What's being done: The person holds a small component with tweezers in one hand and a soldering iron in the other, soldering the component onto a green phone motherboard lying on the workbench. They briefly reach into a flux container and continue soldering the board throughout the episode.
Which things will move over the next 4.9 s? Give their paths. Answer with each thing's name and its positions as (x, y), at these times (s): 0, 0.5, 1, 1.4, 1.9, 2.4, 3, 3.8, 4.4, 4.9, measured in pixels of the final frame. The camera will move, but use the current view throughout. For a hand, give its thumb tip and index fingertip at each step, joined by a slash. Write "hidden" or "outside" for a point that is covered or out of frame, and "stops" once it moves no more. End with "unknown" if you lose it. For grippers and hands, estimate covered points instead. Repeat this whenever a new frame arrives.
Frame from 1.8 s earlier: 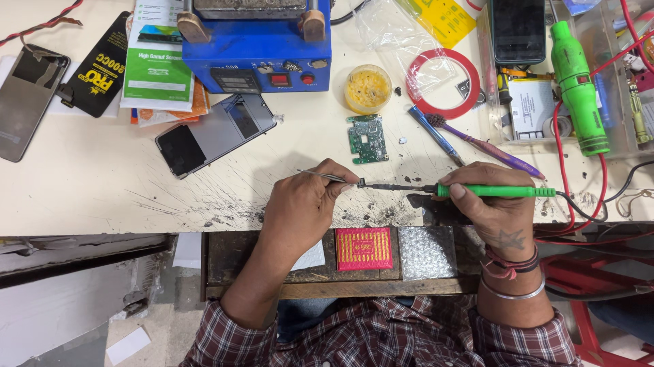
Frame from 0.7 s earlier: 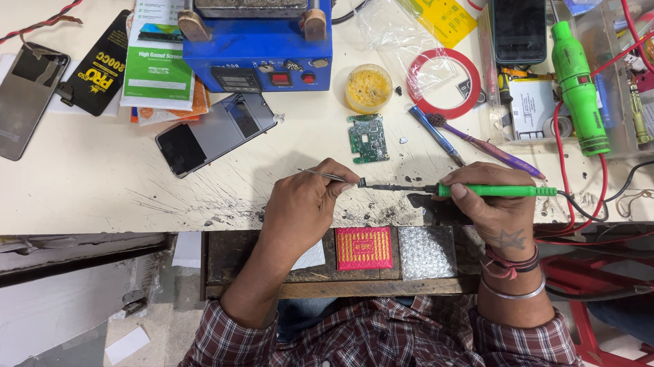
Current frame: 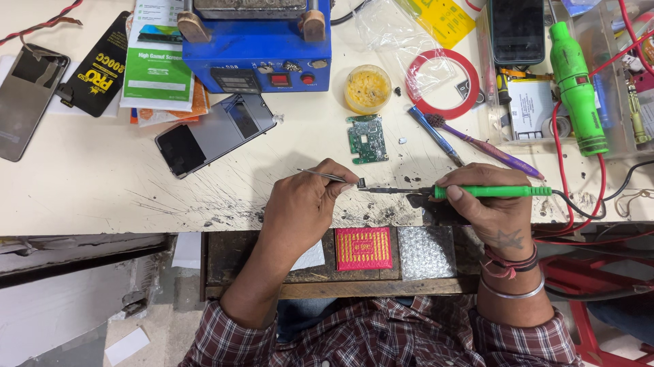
green soldering iron: (465, 192) (472, 191) (476, 266) (451, 285) (503, 250) (483, 186) (474, 195) (474, 192) stops
metal tweezers: (327, 176) (328, 177) (328, 175) (330, 170) (338, 169) (342, 173) (334, 181) stops
right hand: (450, 189)/(446, 186) (458, 184)/(454, 181) (462, 261)/(464, 264) (434, 284)/(433, 282) (489, 245)/(493, 234) (470, 179)/(464, 176) (461, 189)/(456, 186) (459, 185)/(456, 182) stops

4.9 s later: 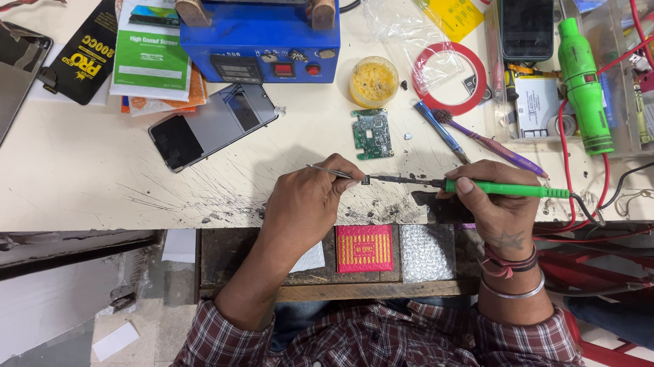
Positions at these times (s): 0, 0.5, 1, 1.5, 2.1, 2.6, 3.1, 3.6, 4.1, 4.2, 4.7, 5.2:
green soldering iron: (475, 187) (471, 186) (470, 187) (469, 187) (471, 186) (450, 190) (428, 182) (418, 183) (410, 178) (410, 179) (422, 183) (421, 177)
metal tweezers: (334, 172) (332, 173) (332, 172) (332, 172) (332, 171) (318, 175) (290, 170) (260, 167) (263, 168) (264, 169) (267, 170) (271, 166)
left hand: (351, 179)/(353, 176) (348, 178)/(351, 175) (346, 179)/(349, 177) (346, 178)/(348, 178) (345, 178)/(346, 182) (330, 182)/(340, 177) (311, 178)/(318, 174) (278, 168)/(279, 164) (285, 168)/(286, 162) (284, 164)/(284, 157) (283, 171)/(282, 162) (286, 168)/(292, 162)
right hand: (460, 180)/(456, 175) (456, 181)/(452, 177) (455, 181)/(450, 177) (454, 181)/(450, 177) (455, 180)/(451, 175) (436, 186)/(429, 184) (417, 181)/(408, 177) (408, 183)/(400, 180) (396, 181)/(390, 173) (397, 183)/(391, 175) (409, 184)/(402, 179) (409, 179)/(403, 173)

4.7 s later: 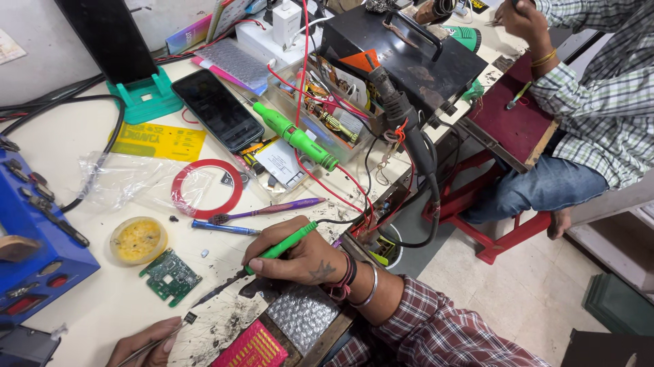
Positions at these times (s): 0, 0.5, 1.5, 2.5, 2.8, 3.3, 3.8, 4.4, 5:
green soldering iron: (266, 256) (263, 252) (284, 241) (275, 241) (273, 243) (265, 244) (267, 237) (265, 238) hidden
metal tweezers: (146, 349) (153, 337) (156, 329) (137, 331) (166, 296) (149, 317) (118, 354) stops
left hand: (170, 332)/(164, 324) (175, 323)/(178, 313) (181, 320)/(177, 312) (191, 321)/(187, 290) (172, 343)/(163, 308) (165, 340)/(144, 302) (375, 291)/(482, 116) (452, 226)/(478, 130) (472, 72)/(453, 22)
right hand: (254, 266)/(250, 265) (253, 262)/(248, 259) (274, 248)/(269, 246) (266, 248)/(261, 247) (263, 250)/(258, 249) (257, 251)/(252, 249) (257, 242)/(253, 234) (251, 247)/(248, 242) (263, 258)/(247, 239)

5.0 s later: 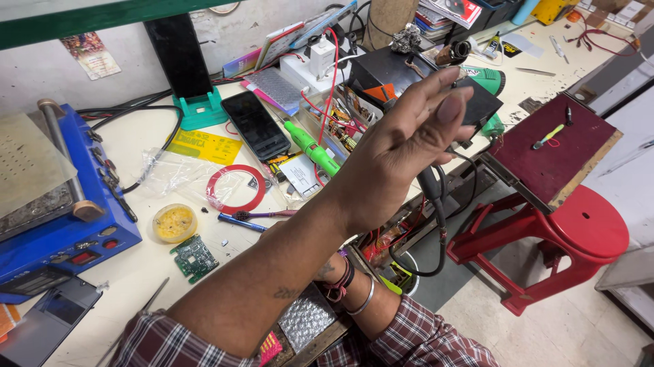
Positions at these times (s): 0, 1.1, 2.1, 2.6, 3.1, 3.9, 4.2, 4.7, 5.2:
green soldering iron: hidden hidden (313, 218) (312, 216) (318, 221) (328, 234) (329, 235) (327, 238) (326, 240)
metal tweezers: (149, 303) (149, 303) (149, 303) (149, 303) (149, 303) (88, 310) (161, 309) (178, 302) (184, 298)
black-screen smartphone with silver rim: hidden (299, 155) (180, 224) (50, 190) (32, 244) stops
left hand: (449, 106)/(456, 65) (327, 225)/(286, 158) (230, 270)/(175, 230) (105, 207)/(32, 174) (59, 245)/outside (118, 326)/(130, 308) (186, 296)/(172, 297) (210, 294)/(199, 291) (212, 289)/(204, 292)
right hand: (274, 261)/(263, 242) (296, 247)/(278, 210) (302, 219)/(298, 216) (300, 218)/(296, 214) (305, 222)/(302, 218) (319, 234)/(316, 234) (318, 236)/(317, 234) (314, 238)/(315, 238) (312, 241)/(313, 240)

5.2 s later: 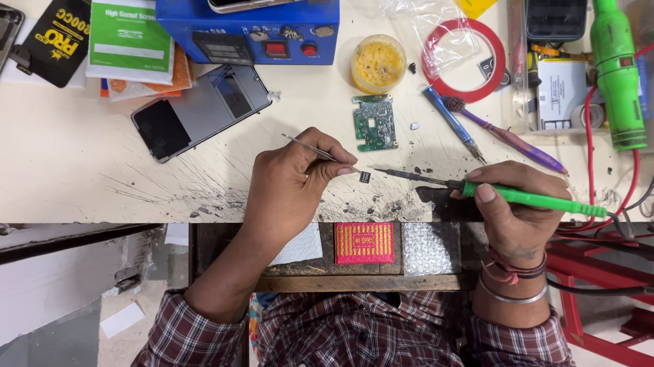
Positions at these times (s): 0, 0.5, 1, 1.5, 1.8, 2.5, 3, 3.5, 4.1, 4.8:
green soldering iron: (497, 193) (490, 193) (490, 193) (483, 195) (483, 195) (481, 191) (479, 187) (480, 189) stops
metal tweezers: (320, 153) (321, 156) (319, 159) (319, 158) (319, 158) (320, 160) (321, 160) (322, 161) stops
right hand: (481, 183)/(476, 180) (473, 184)/(470, 182) (475, 186)/(470, 178) (464, 188)/(461, 180) stops

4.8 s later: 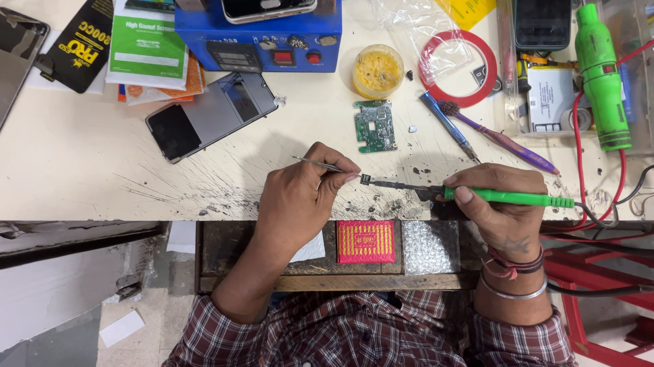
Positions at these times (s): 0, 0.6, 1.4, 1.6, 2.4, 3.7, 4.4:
green soldering iron: (477, 196) (478, 193) (477, 194) (476, 195) (476, 193) (474, 186) (468, 182)
metal tweezers: (326, 166) (327, 167) (326, 166) (326, 166) (325, 166) (309, 149) (361, 47)
left hand: (352, 172)/(342, 172) (353, 171)/(343, 168) (354, 174)/(344, 172) (354, 172)/(343, 172) (352, 174)/(343, 175) (343, 153)/(337, 142) (384, 57)/(379, 51)

